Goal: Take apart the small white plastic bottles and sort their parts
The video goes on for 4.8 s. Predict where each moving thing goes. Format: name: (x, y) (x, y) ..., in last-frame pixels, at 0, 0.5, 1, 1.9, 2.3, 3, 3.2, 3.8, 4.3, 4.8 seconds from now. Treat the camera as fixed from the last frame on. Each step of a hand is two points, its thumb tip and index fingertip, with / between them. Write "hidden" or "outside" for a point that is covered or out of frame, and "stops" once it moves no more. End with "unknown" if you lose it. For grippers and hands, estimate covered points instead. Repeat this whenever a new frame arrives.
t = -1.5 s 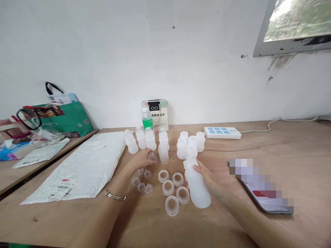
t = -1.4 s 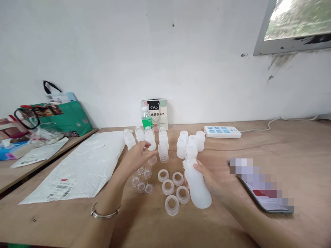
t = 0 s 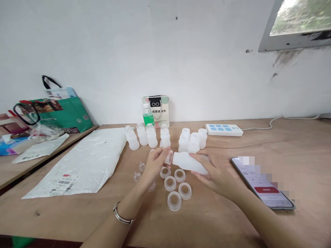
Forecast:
white plastic bottle: (189, 163) (208, 148) stops
white plastic bottle: (152, 137) (152, 137) (152, 137) (152, 137) (152, 137) (152, 137) (152, 137) (152, 137) (147, 128) (191, 178)
clear dome cap: (150, 127) (150, 127) (150, 127) (150, 127) (150, 127) (150, 127) (150, 127) (150, 127) (143, 119) (189, 157)
translucent screw ring: (169, 158) (172, 158) (173, 157) (193, 164) (192, 163) (172, 162) (172, 163) stops
clear silicone nipple: (165, 157) (168, 157) (168, 156) (172, 162) (154, 140) (134, 161) (133, 164) (135, 166) stops
left hand: (171, 146)/(170, 158) (174, 150)/(174, 156) (178, 155)/(174, 149) (175, 162)/(173, 164) (154, 140)/(157, 138) (132, 161)/(136, 160) (133, 164)/(137, 163) (144, 136)/(144, 130) (150, 122)/(142, 115) (202, 168)/(199, 154)
right hand: (194, 173)/(190, 157) (204, 150)/(209, 146) (208, 151)/(222, 142) (186, 169)/(187, 159) (186, 168)/(188, 158) (170, 165)/(172, 164) (171, 165)/(171, 165) (174, 163)/(171, 164) (179, 159)/(175, 160) (191, 176)/(176, 158)

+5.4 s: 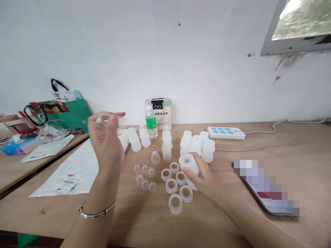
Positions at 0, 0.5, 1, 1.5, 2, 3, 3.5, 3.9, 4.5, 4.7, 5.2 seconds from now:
white plastic bottle: (191, 172) (192, 176) (195, 183) (189, 169) (187, 168) (194, 162) (209, 161) stops
clear dome cap: (108, 123) (155, 152) stops
translucent screw ring: (187, 162) (190, 160) (191, 165) (183, 164) (179, 164) (166, 157) (174, 158) (174, 158) (184, 165) (180, 167) (181, 169)
clear silicone nipple: (186, 158) (188, 156) (191, 160) (183, 161) (177, 161) (161, 158) (168, 158) (167, 158) (177, 164) (171, 166) (136, 158)
left hand: (113, 117)/(113, 116) (157, 153)/(157, 147) (188, 173)/(195, 156) (188, 177)/(186, 149) (183, 173)/(185, 156) (176, 162)/(175, 148) (180, 164)/(175, 151) (180, 165)/(176, 151) (180, 165)/(183, 163) (168, 155)/(167, 157) (138, 158)/(138, 157)
right hand: (182, 169)/(184, 164) (186, 163)/(187, 161) (193, 180)/(189, 160) (179, 179)/(191, 162) (175, 178)/(187, 156) (184, 166)/(188, 156) (207, 165)/(211, 154) (203, 160)/(212, 147) (183, 164)/(180, 159) (179, 173)/(181, 162) (177, 174)/(182, 165)

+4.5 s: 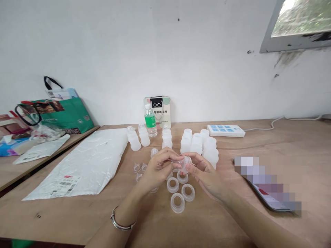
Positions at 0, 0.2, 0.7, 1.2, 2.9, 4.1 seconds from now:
white plastic bottle: (167, 134) (167, 134) (167, 134) (167, 134) (200, 174) (191, 170)
clear dome cap: (167, 127) (167, 127) (167, 127) (167, 127) hidden (154, 152)
translucent screw ring: (186, 164) (182, 166) (183, 168) (197, 180) hidden hidden
translucent screw ring: hidden hidden hidden hidden (196, 167) (184, 162)
clear silicone nipple: (180, 163) (173, 165) (135, 158) (137, 161) stops
clear silicone nipple: hidden hidden hidden hidden (195, 165) (182, 157)
left hand: (183, 165)/(186, 162) (170, 154)/(168, 157) (137, 158)/(138, 157) (141, 146)/(140, 146) unknown
right hand: (185, 163)/(182, 158) (182, 172)/(183, 161) (179, 173)/(184, 164) (199, 183)/(199, 183) (188, 180)/(188, 167) (180, 179)/(181, 160)

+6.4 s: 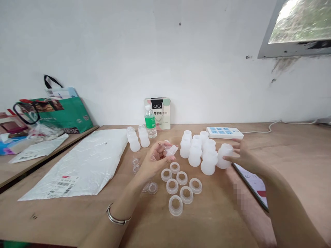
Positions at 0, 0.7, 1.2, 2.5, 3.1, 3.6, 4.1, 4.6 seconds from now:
white plastic bottle: (133, 141) (133, 141) (133, 141) (135, 142) (197, 171) (195, 185) (198, 186) (194, 181)
clear dome cap: (130, 131) (130, 131) (130, 131) (131, 132) (186, 150) (149, 139) (155, 150) (155, 150)
translucent screw ring: (172, 152) (188, 166) (189, 168) (199, 204) (199, 208) stops
translucent screw ring: hidden hidden hidden hidden (188, 156) (184, 166) (187, 162) (184, 163)
clear silicone nipple: (166, 152) (181, 166) (169, 154) (145, 158) stops
left hand: (177, 157)/(171, 148) (182, 169)/(187, 165) (168, 150)/(164, 154) (137, 134)/(128, 128) (192, 159)/(189, 147) (154, 138)/(151, 135) (162, 146)/(159, 136) (184, 175)/(184, 156)

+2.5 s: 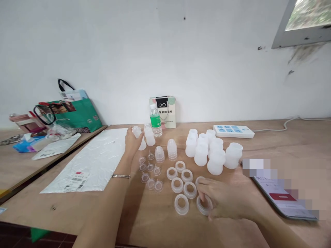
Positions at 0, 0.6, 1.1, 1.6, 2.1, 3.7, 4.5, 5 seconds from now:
white plastic bottle: (140, 141) (202, 171) (200, 185) (204, 186) (199, 181) (234, 172) stops
clear dome cap: (137, 131) (190, 149) (153, 138) (159, 149) stops
translucent screw ring: hidden (193, 156) (189, 165) (192, 162) (189, 162) (181, 156) (196, 165) (189, 166)
clear silicone nipple: hidden hidden (184, 156) (189, 153) (184, 155) (171, 155) (150, 149) (136, 159)
left hand: (142, 133)/(134, 127) (197, 159)/(193, 146) (158, 138)/(155, 134) (167, 145)/(163, 135) (189, 174)/(189, 155) (184, 162)/(177, 153) (156, 146)/(152, 148) (136, 159)/(137, 158)
right hand: (212, 216)/(206, 208) (195, 178)/(191, 156) (187, 178)/(185, 173) (191, 176)/(185, 168) (186, 179)/(187, 172) (240, 176)/(260, 166) (189, 170)/(192, 158) (187, 170)/(191, 168)

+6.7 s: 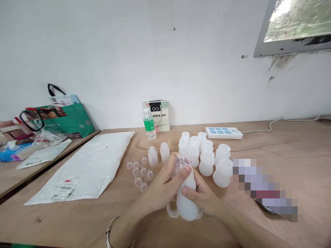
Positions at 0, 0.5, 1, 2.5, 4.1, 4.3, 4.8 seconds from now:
white plastic bottle: (187, 196) (181, 168) (190, 184) (180, 174) (212, 190) stops
clear dome cap: (182, 163) (165, 155) hidden (151, 150) stops
translucent screw ring: (184, 172) (170, 160) (176, 168) (166, 158) (167, 155) (171, 159) (173, 162)
clear silicone nipple: hidden hidden (171, 161) (161, 153) (161, 154) (165, 159) (167, 161)
left hand: (188, 167)/(188, 170) (166, 150)/(172, 155) unknown
right hand: (181, 187)/(174, 161) (170, 175)/(170, 167) (175, 179)/(174, 175) (183, 163)/(174, 167) (216, 209)/(230, 191) (211, 213)/(207, 202) (170, 159)/(172, 160)

